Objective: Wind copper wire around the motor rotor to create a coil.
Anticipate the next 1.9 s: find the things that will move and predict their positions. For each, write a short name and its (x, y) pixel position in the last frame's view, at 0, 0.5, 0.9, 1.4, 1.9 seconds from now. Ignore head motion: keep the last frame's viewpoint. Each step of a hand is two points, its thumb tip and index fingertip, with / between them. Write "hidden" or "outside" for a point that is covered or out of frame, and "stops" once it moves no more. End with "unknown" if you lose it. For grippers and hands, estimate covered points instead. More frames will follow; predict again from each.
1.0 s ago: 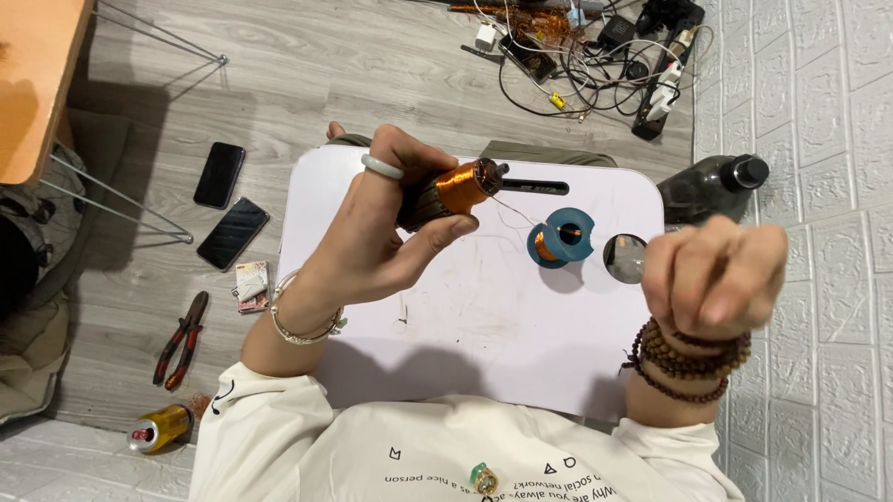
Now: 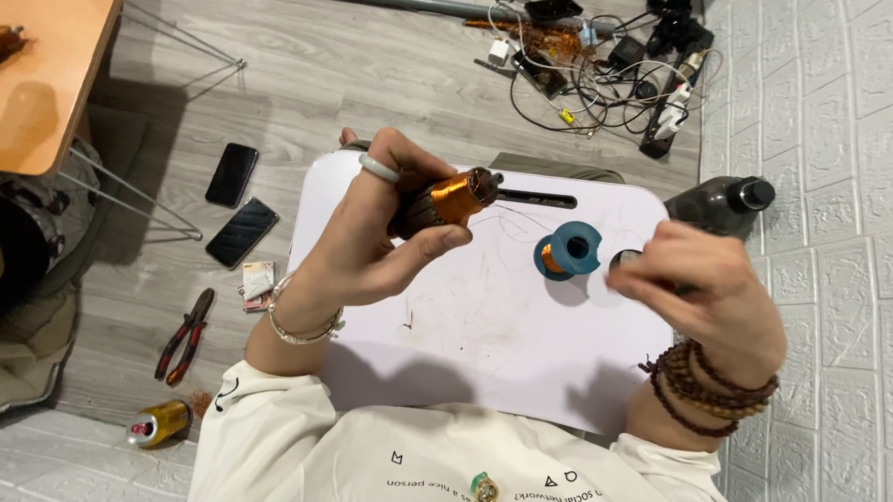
motor rotor with copper coil: (446, 202) (469, 233) (473, 234) (474, 232) (455, 203)
thin copper wire strand: (525, 215) (525, 246) (548, 233) (575, 218) (516, 234)
left hand: (460, 235)/(440, 181) (483, 268)/(469, 213) (485, 271)/(473, 213) (486, 266)/(467, 211) (473, 237)/(451, 187)
right hand: (621, 283)/(619, 280) (812, 292)/(790, 242) (824, 332)/(758, 270) (680, 219)/(657, 168) (609, 298)/(582, 314)

